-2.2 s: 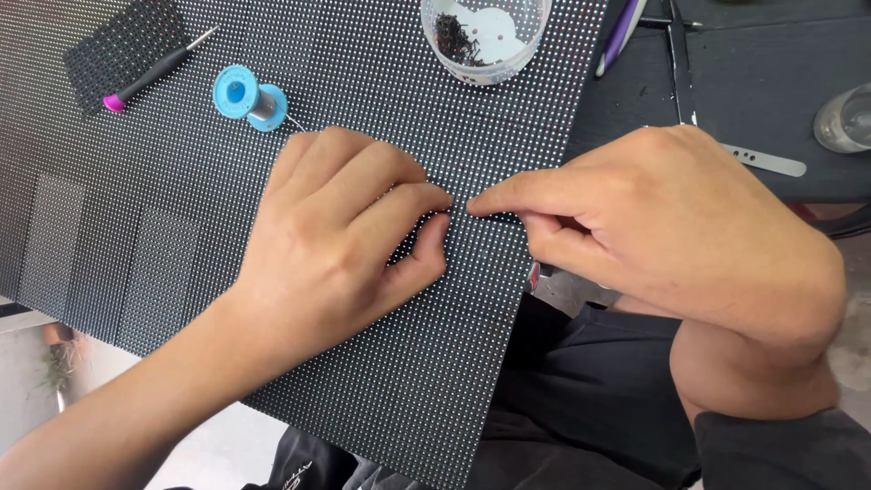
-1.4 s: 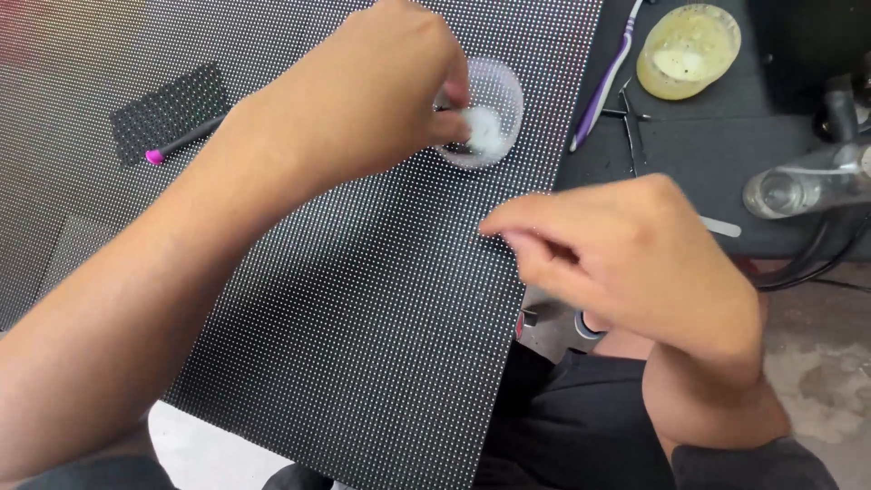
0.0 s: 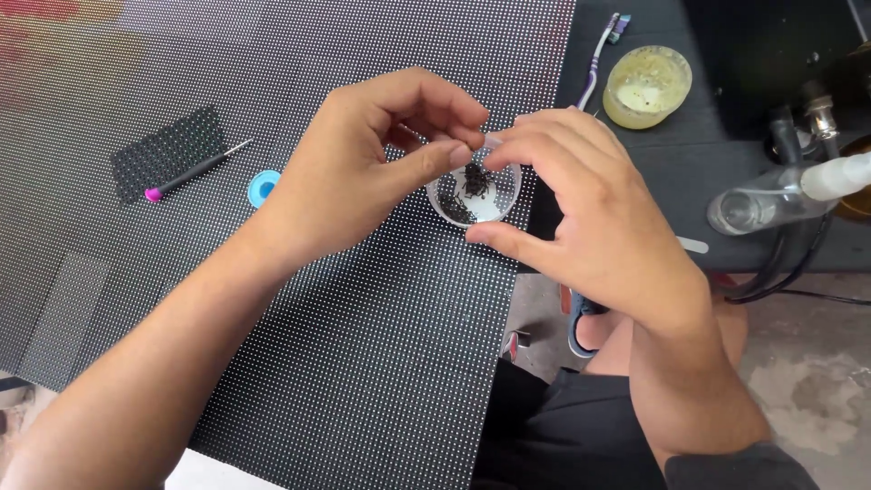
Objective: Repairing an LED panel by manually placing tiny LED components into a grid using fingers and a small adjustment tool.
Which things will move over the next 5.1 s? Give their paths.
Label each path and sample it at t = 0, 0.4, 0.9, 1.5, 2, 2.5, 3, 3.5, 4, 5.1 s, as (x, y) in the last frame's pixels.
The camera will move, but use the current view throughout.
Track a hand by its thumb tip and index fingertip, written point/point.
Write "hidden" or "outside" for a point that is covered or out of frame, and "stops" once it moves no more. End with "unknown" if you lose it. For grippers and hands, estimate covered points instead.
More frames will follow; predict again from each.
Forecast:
clear plastic cup of tiny black parts: (474, 182) (474, 184) (471, 188) (476, 195) (474, 194) (477, 191) (476, 192) (475, 195) (473, 194) (457, 202)
left hand: (469, 149)/(483, 121) (471, 147)/(481, 125) (472, 191)/(474, 173) (478, 176)/(480, 168) (466, 153)/(480, 153) (473, 167)/(475, 144) (468, 171)/(468, 134) (478, 193)/(490, 176) (477, 174)/(471, 172) (445, 197)/(417, 205)
right hand: (466, 235)/(490, 169) (465, 232)/(487, 169) (466, 238)/(491, 166) (471, 217)/(485, 162) (490, 184)/(490, 166) (488, 183)/(492, 170) (498, 179)/(496, 180) (511, 165)/(507, 161) (506, 179)/(498, 165) (460, 254)/(487, 196)

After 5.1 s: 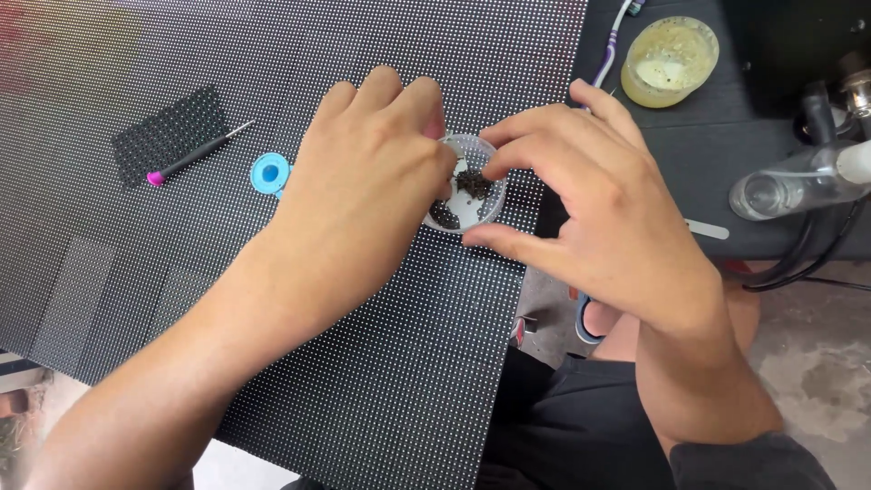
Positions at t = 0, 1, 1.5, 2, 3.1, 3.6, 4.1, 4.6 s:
clear plastic cup of tiny black parts: (461, 184) (473, 171) (470, 175) (470, 177) (462, 183) stops
left hand: (449, 178)/(420, 187) (466, 132)/(473, 148) (459, 132)/(467, 139) (459, 133)/(467, 140) (415, 327)/(408, 328) (419, 331)/(412, 338) stops
right hand: (463, 238)/(493, 177) (478, 225)/(521, 183) (478, 230)/(512, 180) (476, 231)/(507, 178) (477, 332)/(443, 319) (473, 327)/(439, 317) (478, 330)/(442, 317) (479, 325)/(446, 315)

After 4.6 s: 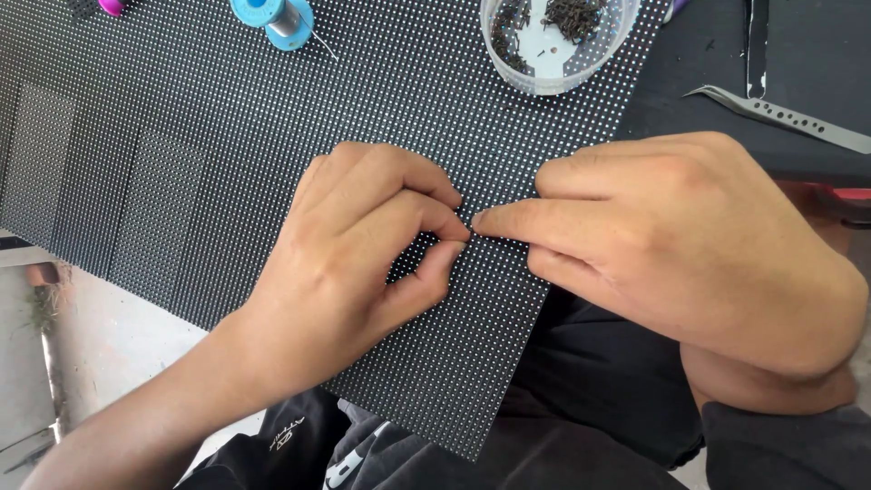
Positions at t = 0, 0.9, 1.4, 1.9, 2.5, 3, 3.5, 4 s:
left hand: (457, 232)/(449, 240) (460, 230)/(450, 240) (456, 231)/(457, 237) (457, 230)/(460, 232) (457, 238)/(457, 237) (461, 240)/(466, 234) (450, 232)/(456, 224) (457, 225)/(446, 243)

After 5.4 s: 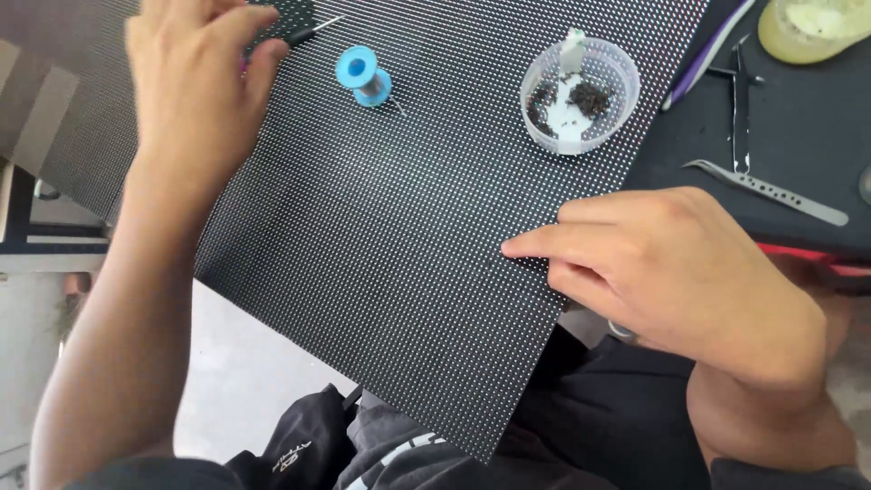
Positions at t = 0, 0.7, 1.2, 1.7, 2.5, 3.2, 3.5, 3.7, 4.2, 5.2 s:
small black screwdriver with magenta cap: (295, 37) (365, 205) (414, 197) (415, 197) (398, 204) (392, 225) (397, 233) (413, 238) (431, 247) (443, 262)
left hand: (282, 46)/(275, 16) (360, 190)/(370, 197) (420, 203)/(404, 131) (422, 203)/(411, 135) (399, 205)/(385, 131) (415, 241)/(390, 167) (427, 257)/(393, 169) (442, 262)/(417, 168) (452, 271)/(439, 183) (473, 281)/(452, 207)
right hand: (552, 253)/(512, 252) (539, 257)/(503, 253) (532, 252)/(501, 249) (521, 248)/(499, 247) (480, 258)/(488, 261) (478, 259)/(486, 262) (479, 267)/(470, 249) (529, 232)/(511, 243) (525, 245)/(491, 249) (527, 251)/(504, 255)

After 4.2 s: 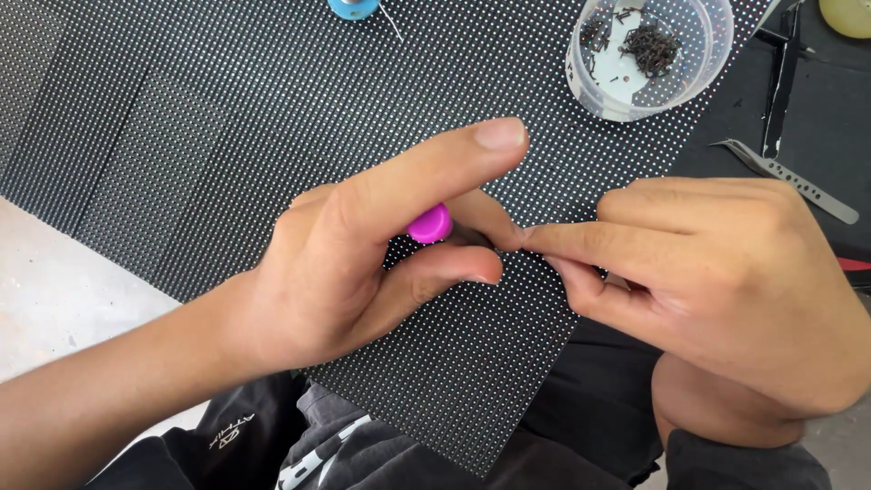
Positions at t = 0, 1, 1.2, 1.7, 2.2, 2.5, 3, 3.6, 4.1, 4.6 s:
small black screwdriver with magenta cap: (460, 235) (470, 255) (468, 272) (500, 315) (505, 310) hidden hidden hidden hidden hidden
left hand: (490, 272)/(490, 144) (505, 279)/(505, 182) (505, 279)/(512, 209) (510, 339)/(587, 352) (533, 324)/(564, 350) (523, 339)/(548, 322) (481, 350)/(580, 321) (519, 293)/(580, 284) (507, 289)/(586, 283) (557, 339)/(600, 278)
right hand: (562, 230)/(518, 233) (564, 237)/(535, 242) (565, 236)/(527, 239) (559, 250)/(540, 244) (559, 258)/(540, 244) (562, 254)/(539, 243) (552, 278)/(541, 250) (559, 247)/(596, 271) (574, 255)/(600, 272) (573, 253)/(602, 273)

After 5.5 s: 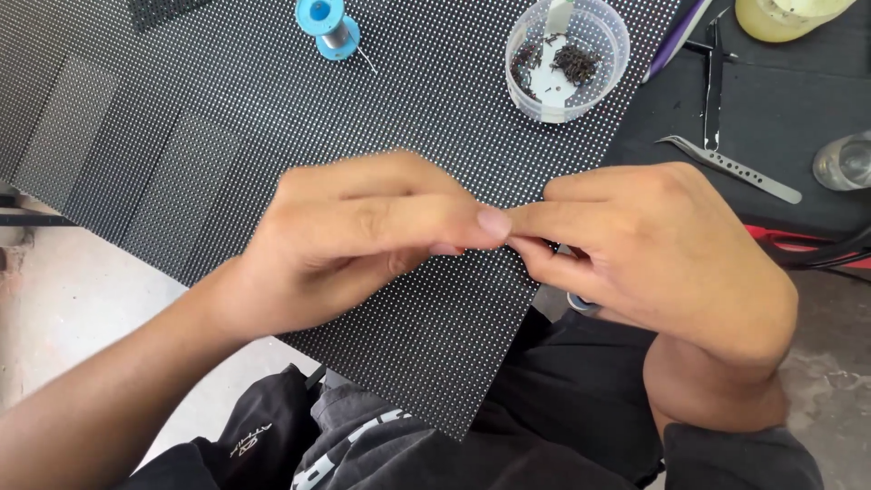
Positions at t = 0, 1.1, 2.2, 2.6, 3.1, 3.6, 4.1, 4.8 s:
small black screwdriver with magenta cap: hidden hidden hidden (252, 78) (326, 44) outside (515, 20) (513, 34)
clear plastic cup of tiny black parts: (568, 60) (568, 60) (568, 60) (568, 60) (568, 60) (568, 60) (577, 35) (571, 52)
left hand: (457, 240)/(490, 224) (483, 293)/(506, 215) (468, 232)/(502, 199) (264, 67)/outside outside outside (554, 43)/(584, 5) (561, 55)/(563, 38)
right hand: (519, 232)/(539, 247) (519, 235)/(548, 248) (518, 236)/(514, 239) (505, 228)/(499, 227) (641, 57)/(658, 24) (557, 136)/(620, 2) (551, 111)/(624, 42) (537, 134)/(614, 71)

